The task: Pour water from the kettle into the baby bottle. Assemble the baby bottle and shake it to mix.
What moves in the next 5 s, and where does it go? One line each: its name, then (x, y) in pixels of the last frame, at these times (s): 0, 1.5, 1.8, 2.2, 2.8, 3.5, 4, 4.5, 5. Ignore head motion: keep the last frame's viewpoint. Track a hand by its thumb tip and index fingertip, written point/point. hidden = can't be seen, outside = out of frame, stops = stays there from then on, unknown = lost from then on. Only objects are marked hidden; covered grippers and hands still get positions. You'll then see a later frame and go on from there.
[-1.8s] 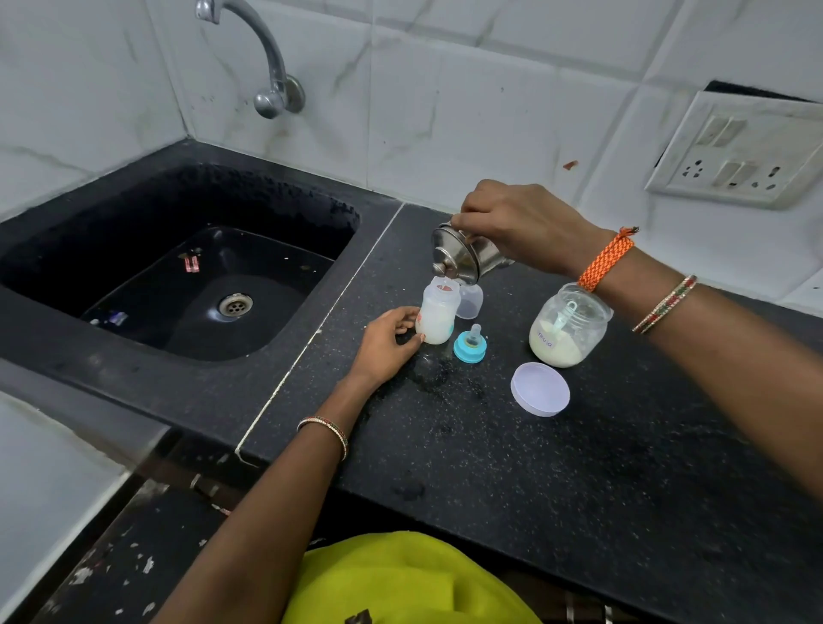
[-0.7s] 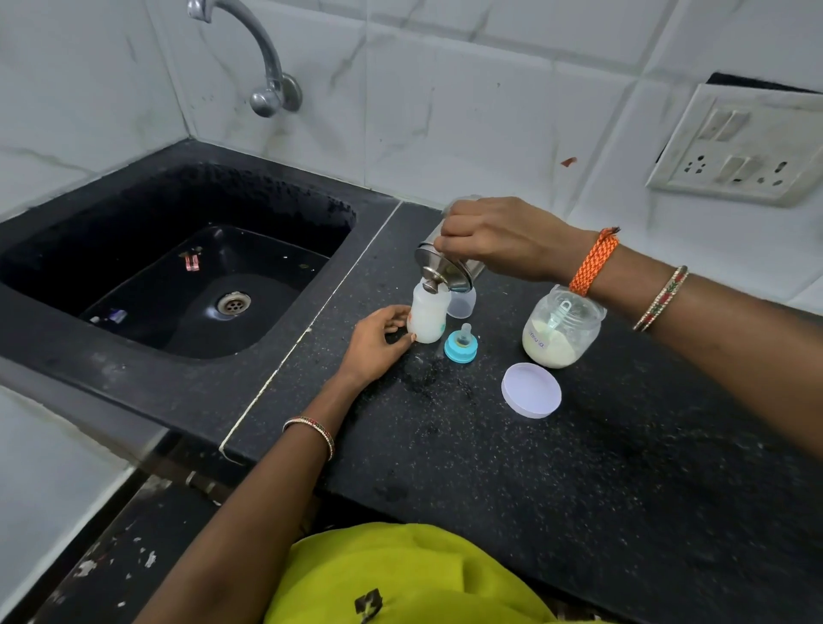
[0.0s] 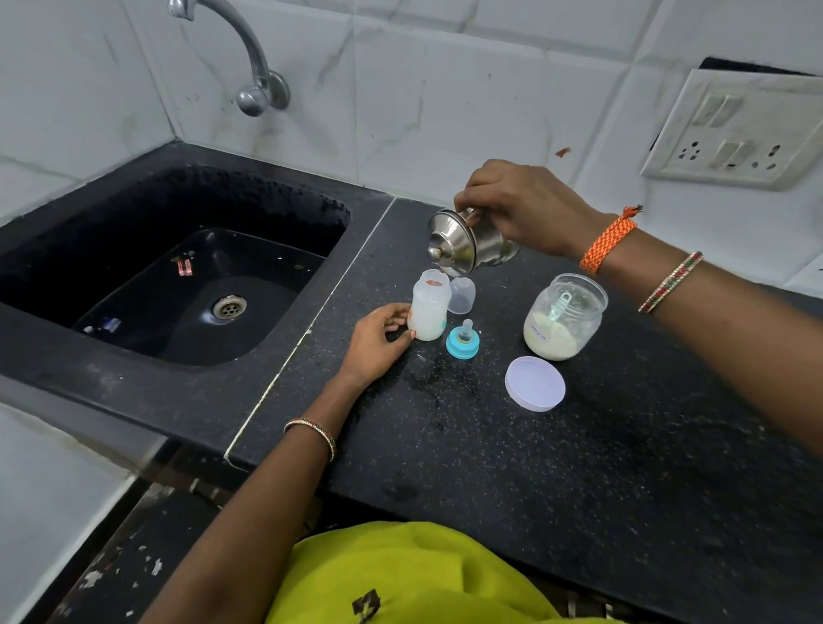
small steel kettle: (471, 241) (479, 237) (478, 227) (480, 189) (486, 192) (480, 206) stops
blue bottle ring with nipple: (463, 341) (463, 341) (463, 341) (463, 341) (463, 341) (460, 342) (462, 277) (430, 280) (434, 283)
left hand: (411, 334)/(410, 306) (404, 305)/(405, 286) (415, 271)/(422, 253) (445, 201)/(454, 197) (466, 196)/(459, 181) (414, 312)/(418, 273) (439, 333)/(425, 298) stops
right hand: (484, 208)/(461, 207) (485, 210)/(466, 211) (493, 210)/(482, 206) (504, 197)/(504, 193) (516, 203)/(519, 193) (451, 340)/(467, 312) (468, 289)/(458, 260) (433, 291)/(426, 268) (406, 270)/(456, 277)

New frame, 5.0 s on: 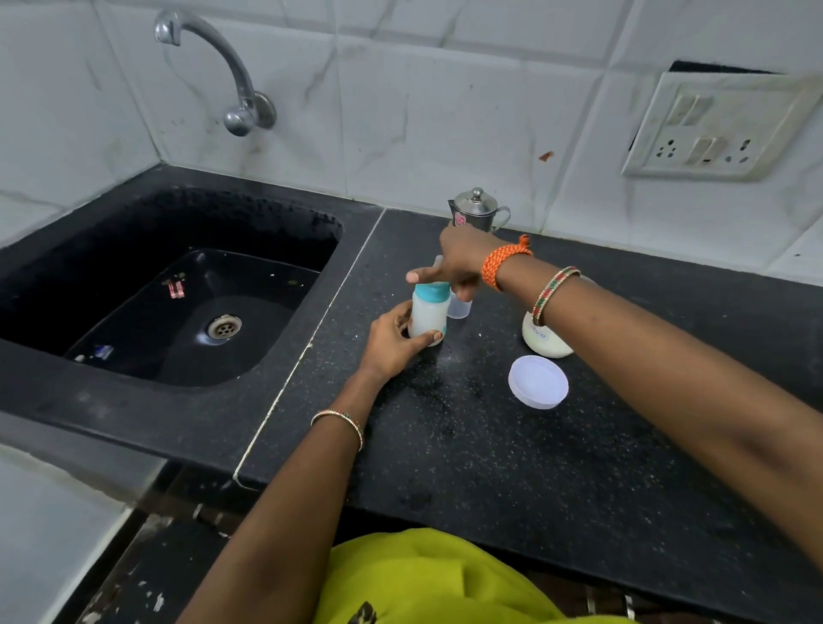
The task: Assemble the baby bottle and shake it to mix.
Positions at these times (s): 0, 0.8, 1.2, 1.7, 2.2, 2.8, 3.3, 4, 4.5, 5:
plastic baby bottle: (428, 315) (428, 314) (428, 316) (427, 316) (427, 313) (488, 265) (420, 307) (406, 313) stops
blue bottle ring with nipple: (433, 288) (427, 284) (431, 286) (431, 288) (432, 285) (480, 193) (437, 269) (408, 283) stops
clear bottle cap: (459, 306) (459, 306) (459, 306) (459, 306) (459, 306) hidden hidden (459, 288) (409, 274) (408, 273)
left hand: (438, 336)/(421, 305) (437, 335)/(421, 306) (436, 337)/(422, 307) (436, 336)/(421, 305) (438, 334)/(422, 304) (482, 278)/(508, 258) (441, 324)/(432, 294) (429, 322)/(402, 297) (407, 319)/(393, 318) (401, 318)/(394, 322)
right hand: (405, 277)/(454, 281) (434, 300)/(425, 272) (414, 290)/(440, 271) (402, 267)/(437, 238) (407, 281)/(442, 283) (461, 200)/(408, 216) (408, 267)/(423, 269) (452, 293)/(458, 271) (400, 279)/(400, 249) (391, 280)/(402, 250)

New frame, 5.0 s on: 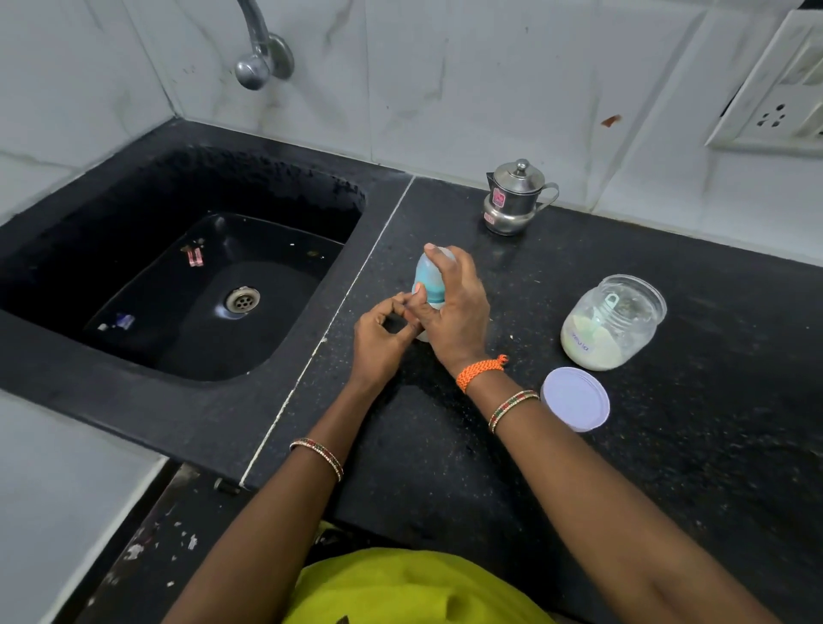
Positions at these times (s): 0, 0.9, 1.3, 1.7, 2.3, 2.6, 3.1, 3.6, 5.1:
plastic baby bottle: (426, 322) (554, 206) (520, 260) (539, 223) (576, 204) (552, 262) (574, 219) (570, 209) (570, 248)
blue bottle ring with nipple: (430, 286) (649, 162) (568, 199) (590, 172) (653, 147) (593, 192) (650, 155) (649, 163) (621, 184)
clear bottle cap: (435, 268) (704, 145) (595, 175) (622, 153) (691, 125) (624, 160) (699, 120) (696, 138) (658, 145)
left hand: (424, 319)/(416, 321) (434, 192)/(456, 214) (499, 293)/(520, 268) (515, 251)/(513, 215) (444, 234)/(456, 202) (453, 229)/(474, 204) (483, 215)/(505, 221) (550, 226)/(536, 210) (553, 246)/(558, 245)
right hand: (415, 280)/(428, 245) (589, 175)/(693, 131) (537, 239)/(595, 153) (541, 214)/(647, 148) (613, 160)/(650, 129) (570, 239)/(638, 137) (618, 189)/(705, 112) (595, 169)/(644, 143) (567, 200)/(657, 114)

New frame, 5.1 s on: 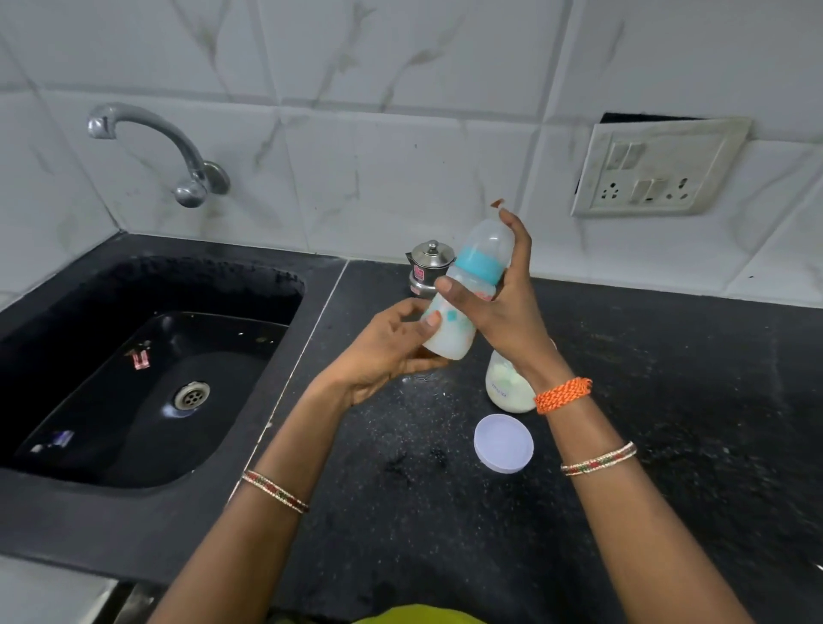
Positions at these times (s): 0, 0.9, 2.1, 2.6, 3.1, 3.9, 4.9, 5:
plastic baby bottle: (454, 318) (458, 292) (512, 273) (450, 318) (427, 326) (504, 262) (448, 289) (452, 312)
blue bottle ring with nipple: (480, 266) (507, 248) (577, 293) (481, 257) (461, 278) hidden (503, 263) (473, 269)
clear bottle cap: (491, 241) (526, 234) (585, 300) (493, 234) (477, 259) hidden (520, 258) (486, 243)
left hand: (439, 318)/(449, 315) (406, 314)/(419, 306) (411, 306)/(417, 289) (398, 306)/(407, 293) (396, 315)/(417, 330) (377, 295)/(397, 285) (366, 307)/(386, 297) (368, 309)/(385, 300)
right hand: (441, 284)/(493, 216) (482, 235)/(522, 229) (549, 254)/(564, 268) (458, 251)/(497, 226) (430, 279)/(477, 255) (529, 254)/(513, 261) (471, 256)/(482, 245) (445, 282)/(486, 221)

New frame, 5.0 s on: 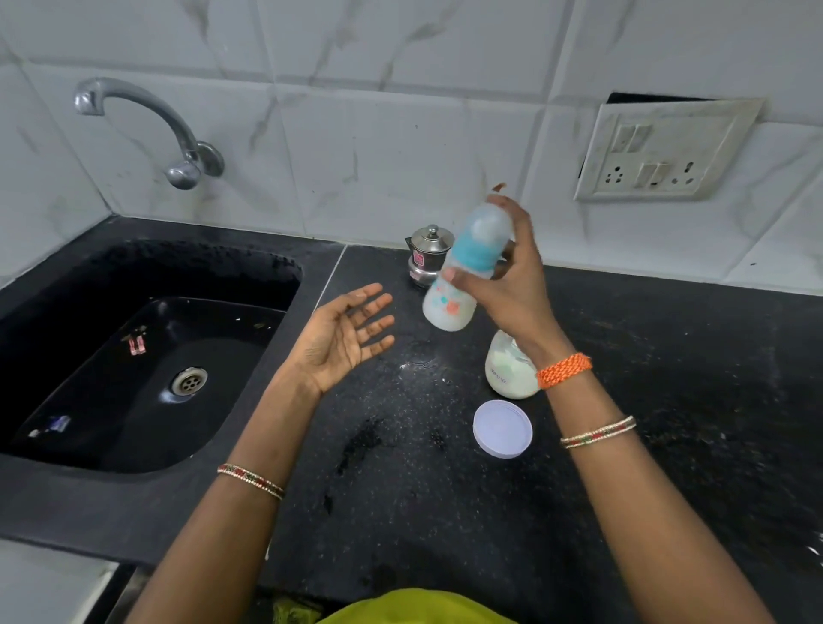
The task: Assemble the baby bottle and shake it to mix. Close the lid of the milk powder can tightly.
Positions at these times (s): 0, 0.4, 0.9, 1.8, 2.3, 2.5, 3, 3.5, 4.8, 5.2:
plastic baby bottle: (453, 297) (519, 251) (433, 316) (398, 364) stops
blue bottle ring with nipple: (475, 253) (519, 293) (472, 264) (397, 334) stops
clear bottle cap: (489, 226) (489, 235) (490, 246) (398, 319) stops
round lavender lid: (502, 428) (502, 428) (502, 428) (502, 428) (502, 428) (502, 428) (592, 401) (559, 331) (527, 332) (526, 335)
left hand: (367, 293)/(385, 285) (365, 292)/(380, 284) (368, 293)/(384, 285) (336, 355)/(350, 347) (397, 392)/(412, 387) (432, 414)/(449, 407) (479, 405)/(473, 392) (551, 374)/(489, 321) (545, 372)/(503, 331) (545, 371)/(503, 330)
right hand: (447, 266)/(489, 203) (532, 244)/(501, 246) (461, 261)/(480, 243) (385, 345)/(392, 311) (468, 401)/(474, 380) (485, 465)/(520, 410) (575, 423)/(621, 364) (564, 362)/(538, 276) (520, 357)/(513, 315) (546, 359)/(495, 325)

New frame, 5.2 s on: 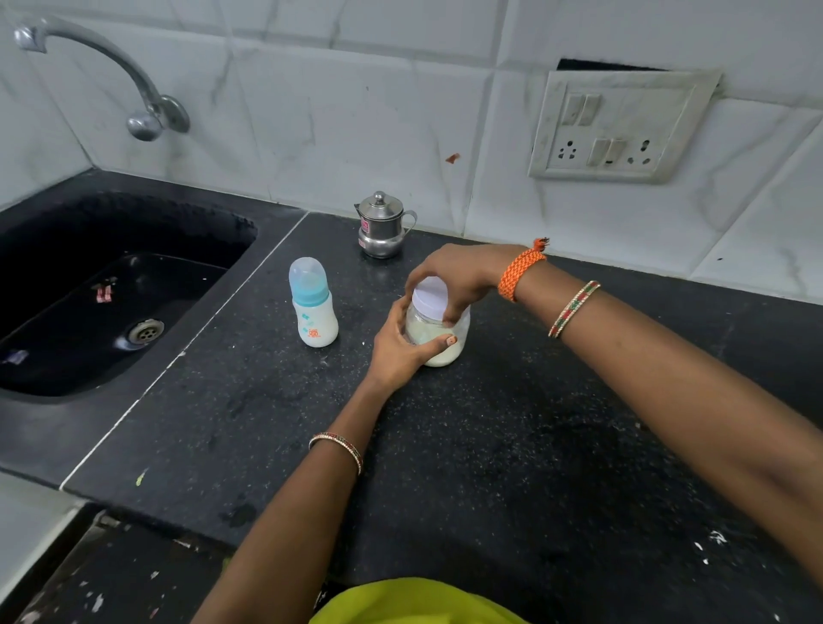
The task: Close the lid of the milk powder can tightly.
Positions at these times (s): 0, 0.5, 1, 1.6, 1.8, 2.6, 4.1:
right hand: (448, 324)/(408, 288) (404, 289)/(468, 299) (447, 323)/(407, 290) (441, 325)/(409, 288) (408, 286)/(462, 288) (459, 315)/(407, 296) (431, 322)/(414, 284)

